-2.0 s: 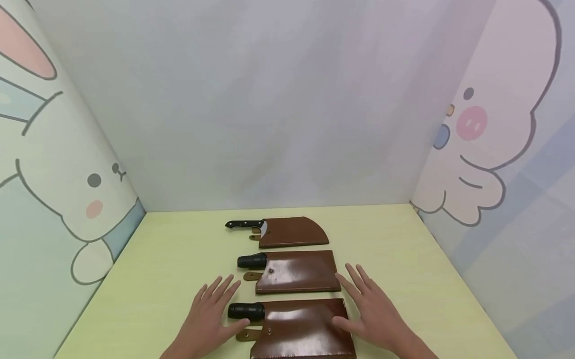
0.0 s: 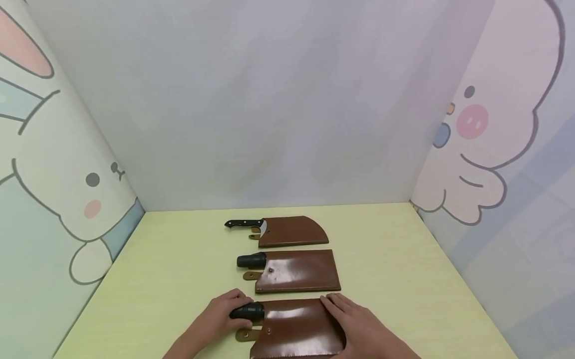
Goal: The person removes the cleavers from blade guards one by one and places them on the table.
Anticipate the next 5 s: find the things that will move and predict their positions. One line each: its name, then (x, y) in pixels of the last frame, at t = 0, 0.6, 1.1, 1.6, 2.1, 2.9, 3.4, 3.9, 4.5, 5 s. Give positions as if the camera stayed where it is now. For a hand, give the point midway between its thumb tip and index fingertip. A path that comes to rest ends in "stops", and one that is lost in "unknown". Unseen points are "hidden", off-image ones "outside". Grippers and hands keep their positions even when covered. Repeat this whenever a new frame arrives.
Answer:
large black cleaver: (251, 311) (249, 302) (249, 296) (249, 296) (250, 297) (254, 302) (253, 305) stops
large brown leather blade guard: (302, 327) (301, 320) (302, 315) (302, 316) (304, 315) (312, 315) (315, 315) (318, 314) stops
left hand: (253, 319) (254, 309) (254, 302) (252, 305) (248, 304) (240, 301) (235, 300) (231, 300) stops
right hand: (323, 331) (328, 324) (330, 318) (330, 319) (332, 318) (341, 319) (344, 318) (347, 317) stops

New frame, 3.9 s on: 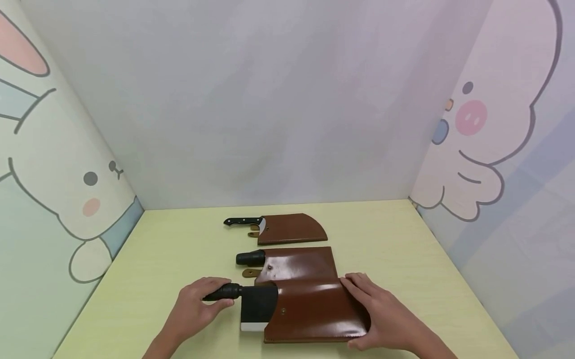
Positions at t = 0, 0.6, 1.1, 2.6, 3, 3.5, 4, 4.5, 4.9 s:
large black cleaver: (251, 301) (250, 301) (248, 303) (236, 309) (229, 313) (223, 319) stops
large brown leather blade guard: (317, 311) (318, 312) (320, 312) (335, 314) (342, 317) (348, 321) (351, 325) stops
left hand: (231, 298) (230, 297) (226, 299) (200, 303) (193, 307) (187, 314) stops
right hand: (345, 314) (347, 315) (347, 316) (363, 321) (370, 323) (376, 326) stops

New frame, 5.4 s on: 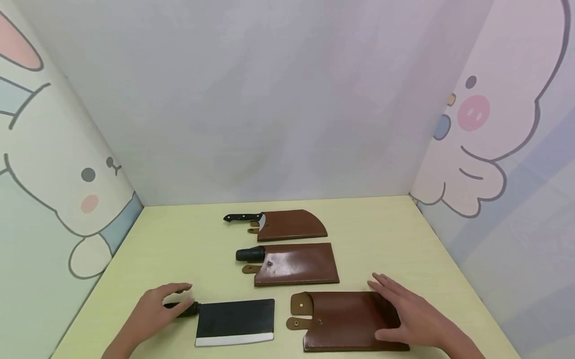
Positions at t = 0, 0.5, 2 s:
left hand: (190, 298) (219, 268) (258, 257)
right hand: (373, 312) (356, 285) (313, 269)

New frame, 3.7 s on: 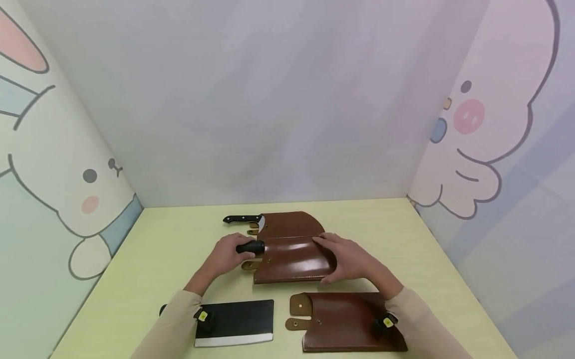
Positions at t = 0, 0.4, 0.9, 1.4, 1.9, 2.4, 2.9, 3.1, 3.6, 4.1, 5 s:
medium black cleaver: (252, 247) (250, 246) (252, 247) (254, 248) (253, 249) (252, 251) (249, 251) (248, 251) (244, 254) (241, 256) (233, 263)
medium brown leather blade guard: (295, 259) (294, 260) (297, 259) (300, 259) (302, 257) (306, 257) (308, 256) (310, 256) (315, 256) (319, 258) (329, 263)
left hand: (254, 251) (251, 251) (247, 249) (242, 249) (238, 248) (234, 249) (227, 249) (225, 249) (218, 249) (210, 251) (199, 258)
right hand: (318, 263) (318, 263) (321, 263) (323, 262) (326, 261) (331, 260) (333, 260) (335, 260) (340, 260) (342, 261) (353, 267)

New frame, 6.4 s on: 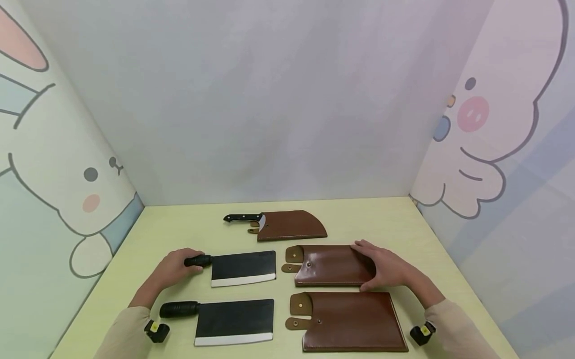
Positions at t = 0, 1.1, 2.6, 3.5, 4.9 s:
left hand: (200, 266) (223, 232) (237, 219) (236, 218) (241, 223)
right hand: (356, 271) (339, 239) (301, 229) (302, 225) (307, 232)

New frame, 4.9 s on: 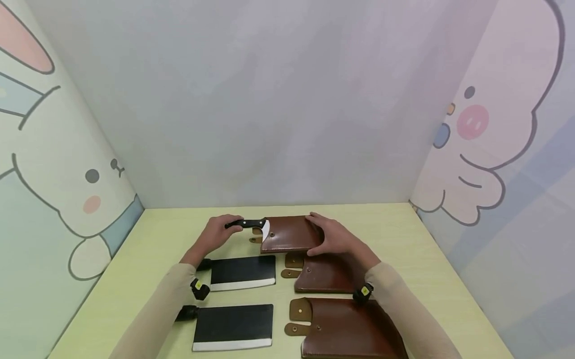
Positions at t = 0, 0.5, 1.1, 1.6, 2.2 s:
curved brown leather blade guard: (293, 233) (293, 233) (296, 232) (299, 231) (304, 227)
left hand: (241, 226) (239, 226) (235, 225) (230, 224) (228, 224)
right hand: (306, 236) (308, 235) (312, 234) (314, 232) (320, 229)

